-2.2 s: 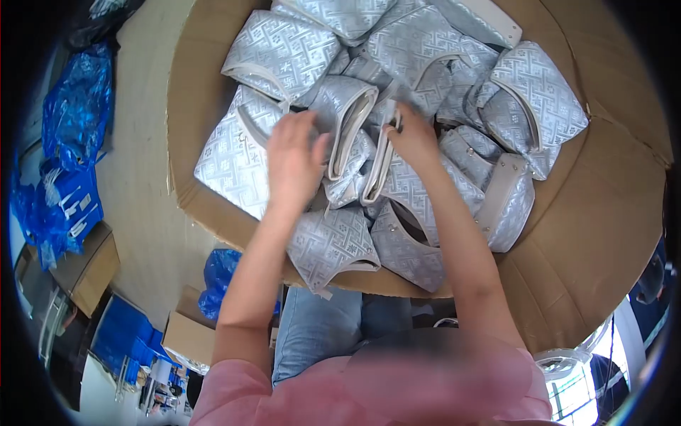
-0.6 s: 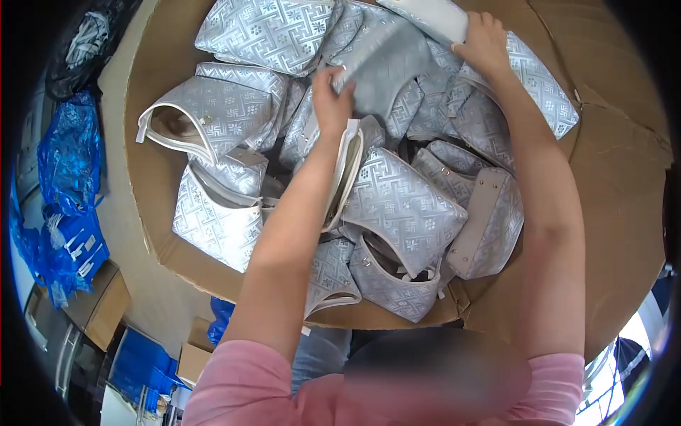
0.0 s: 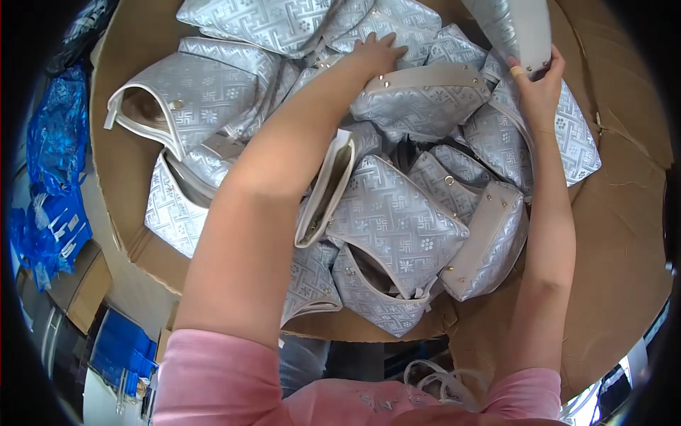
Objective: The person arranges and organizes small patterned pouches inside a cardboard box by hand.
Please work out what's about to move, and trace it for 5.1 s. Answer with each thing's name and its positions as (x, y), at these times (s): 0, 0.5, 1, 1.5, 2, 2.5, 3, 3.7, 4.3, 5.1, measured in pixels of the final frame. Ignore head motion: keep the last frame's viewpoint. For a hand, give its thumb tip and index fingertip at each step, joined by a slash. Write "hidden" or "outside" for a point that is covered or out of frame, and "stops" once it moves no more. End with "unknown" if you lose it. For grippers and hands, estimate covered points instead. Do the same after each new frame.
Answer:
silver pouch with beige base: (513, 30) (423, 14) (389, 15) (389, 15) hidden hidden hidden hidden hidden hidden
silver pouch with beige base: (420, 98) (422, 171) (421, 183) (421, 183) (398, 132) (417, 1) (368, 41) stops
silver patterned pouch: hidden (426, 113) (414, 105) outside outside stops
silver pouch with beige base: (309, 85) (309, 85) (309, 85) (309, 103) (311, 102) (278, 87) (490, 52) (422, 186) (381, 258) (392, 249)
silver patterned pouch: hidden hidden hidden hidden hidden hidden (318, 134) (331, 106) (314, 84) (223, 161)
left hand: (401, 58)/(403, 39) (391, 149)/(422, 127) (399, 108)/(402, 71) (332, 128)/(322, 98) (334, 137)/(318, 97) (287, 137)/(224, 107) (340, 85)/(325, 68) (320, 111)/(297, 103) (289, 113)/(283, 115) (338, 141)/(328, 141)
right hand: (514, 59)/(544, 45) (515, 38)/(493, 16) (439, 124)/(425, 84) (568, 60)/(551, 44) (454, 166)/(445, 102) (474, 16)/outside (533, 55)/(523, 35) (442, 180)/(438, 167) (395, 285)/(396, 259) (395, 280)/(400, 246)

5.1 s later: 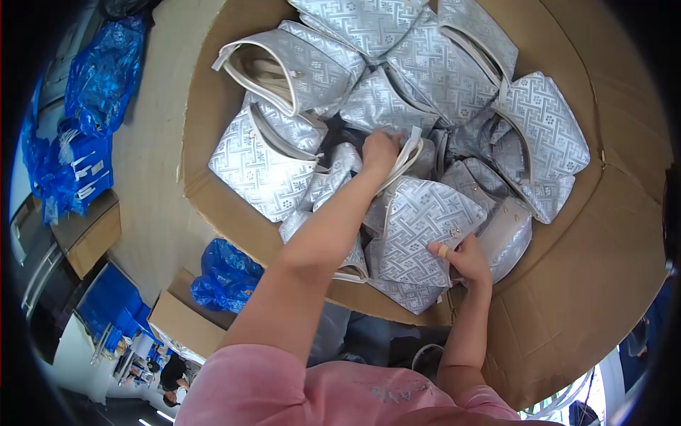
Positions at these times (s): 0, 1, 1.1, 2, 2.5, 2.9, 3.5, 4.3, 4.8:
silver pouch with beige base: (428, 229) (467, 158) (435, 138) (416, 223) (416, 223) (416, 223) (416, 223) (416, 223) (420, 160)
silver pouch with beige zipper: (402, 160) (402, 160) (402, 160) (402, 160) (402, 160) (402, 160) (373, 187) (355, 195) (355, 195)
silver patterned pouch: (385, 104) (385, 104) (385, 104) (401, 114) (401, 128) (396, 127) (405, 124) (404, 124) hidden
left hand: (396, 139)/(386, 138) (448, 167)/(446, 142) (453, 157)/(433, 129) (400, 124)/(385, 130) (400, 132)/(400, 131) (389, 122)/(394, 131) (389, 131)/(385, 139) (384, 119)/(383, 98) (360, 118)/(363, 112)
right hand: (431, 249)/(436, 226) (499, 169)/(476, 152) (466, 148)/(439, 132) (476, 105)/(483, 103) (431, 154)/(434, 134) (420, 176)/(419, 168) (418, 176)/(415, 181) (453, 146)/(479, 126) (475, 165)/(477, 145)

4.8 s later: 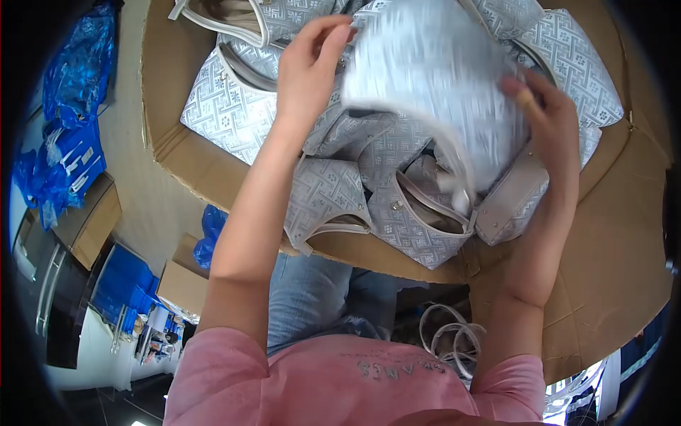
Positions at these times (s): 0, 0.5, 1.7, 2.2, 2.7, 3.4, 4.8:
silver patterned pouch: (325, 200) (325, 200) (325, 200) (325, 200) (325, 200) (323, 204) (359, 151)
silver pouch with beige base: (431, 85) (408, 23) (408, 23) (408, 23) hidden hidden hidden
silver pouch with beige zipper: (349, 130) (351, 118) (284, 107) outside hidden hidden hidden
silver patterned pouch: (396, 158) (396, 158) (396, 158) (396, 158) (373, 145) (370, 111) hidden
left hand: (348, 31)/(353, 26) (338, 148)/(336, 93) (223, 140)/(229, 122) (289, 157)/(288, 141) (381, 126)/(381, 120) (329, 156)/(306, 155) (340, 111)/(330, 106)
right hand: (503, 94)/(503, 73) (394, 131)/(392, 93) (509, 30)/(524, 10) (524, 67)/(518, 58) (516, 131)/(525, 111) (387, 134)/(407, 104) (381, 145)/(376, 130)

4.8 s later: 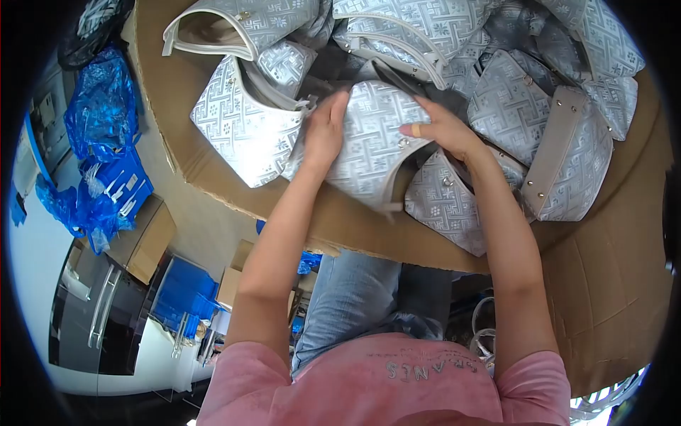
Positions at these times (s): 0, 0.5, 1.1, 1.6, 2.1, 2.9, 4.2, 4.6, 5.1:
silver patterned pouch: (367, 138) (410, 143) (405, 112) (387, 98) (383, 107) (380, 96) hidden hidden hidden
silver patterned pouch: (445, 202) (445, 202) (445, 202) (445, 202) (445, 202) (368, 160) (390, 160) stops
silver patterned pouch: (509, 106) (509, 106) (509, 106) (648, 129) (643, 121) (626, 187) (585, 128) (561, 137) (548, 125)
left hand: (352, 99)/(344, 96) (359, 101)/(347, 101) (375, 81)/(350, 62) (357, 76)/(346, 35) (363, 78)/(357, 47) (401, 165)/(414, 151) (411, 105)/(418, 69) (447, 66)/(461, 50) (488, 106)/(475, 88)
right hand: (403, 128)/(397, 113) (453, 142)/(454, 118) (452, 143)/(456, 122) (651, 189)/(657, 187) unknown

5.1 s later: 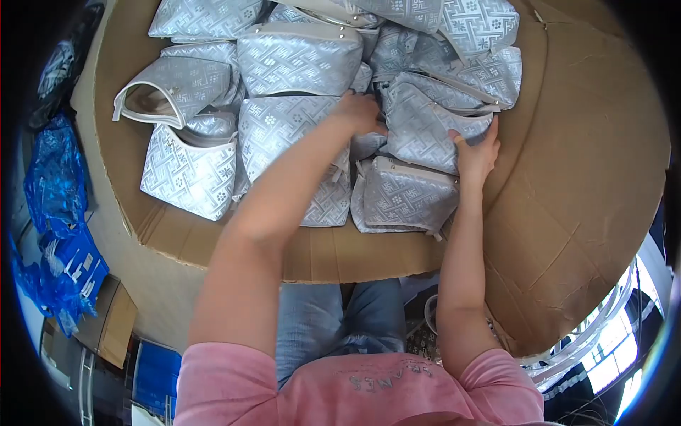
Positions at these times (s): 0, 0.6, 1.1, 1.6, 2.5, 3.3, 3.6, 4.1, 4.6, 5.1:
silver patterned pouch: (293, 136) (280, 102) (525, 76) (448, 53) (322, 56) (329, 48) (328, 63) stops
left hand: (381, 129)/(368, 118) (153, 60)/(237, 36) (282, 86)/(247, 71) (269, 72)/(249, 62) (266, 137)/(251, 119) outside outside (301, 11)/(272, 12) outside outside
right hand: (458, 134)/(492, 120) (493, 104)/(485, 75) (559, 108)/(538, 80) (525, 97)/(505, 74) (375, 81)/(402, 57) (371, 102)/(363, 66) outside unknown

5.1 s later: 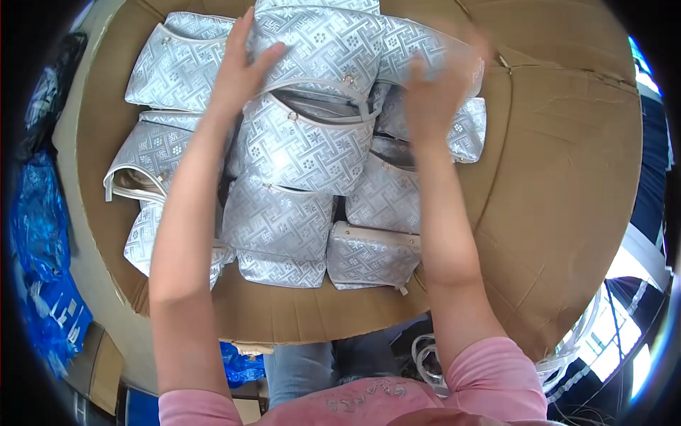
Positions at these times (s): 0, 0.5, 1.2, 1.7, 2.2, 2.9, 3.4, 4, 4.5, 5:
silver patterned pouch: (144, 243) (144, 243) (144, 243) (144, 243) (144, 243) (144, 243) (144, 243) (190, 257) (179, 256) (194, 254)
silver pouch with open top: (149, 162) (149, 162) (149, 162) (149, 162) (149, 162) (149, 162) (149, 162) (149, 162) (149, 162) (166, 167)
silver patterned pouch: (431, 53) (427, 59) (449, 58) (457, 41) (433, 64) (425, 81) (426, 76) (426, 76) (426, 76) hidden
silver patterned pouch: (179, 69) (179, 69) (187, 42) (196, 32) stops
left hand: (278, 45)/(253, 12) (273, 52)/(240, 36) (198, 61)/(185, 34) (416, 139)/(422, 116) (384, 130)/(392, 115) (389, 128)/(405, 110) (386, 241)/(395, 212) (160, 233)/(137, 225) (178, 238)/(155, 221) (170, 242)/(146, 233)
right hand: (406, 59)/(439, 31) (462, 76)/(460, 71) (355, 13)/(402, 0) (508, 37)/(517, 22) (479, 87)/(482, 79) (449, 90)/(455, 94) (478, 132)/(461, 128) (261, 239)/(256, 218) (163, 231)/(150, 209) (189, 207)/(184, 198)

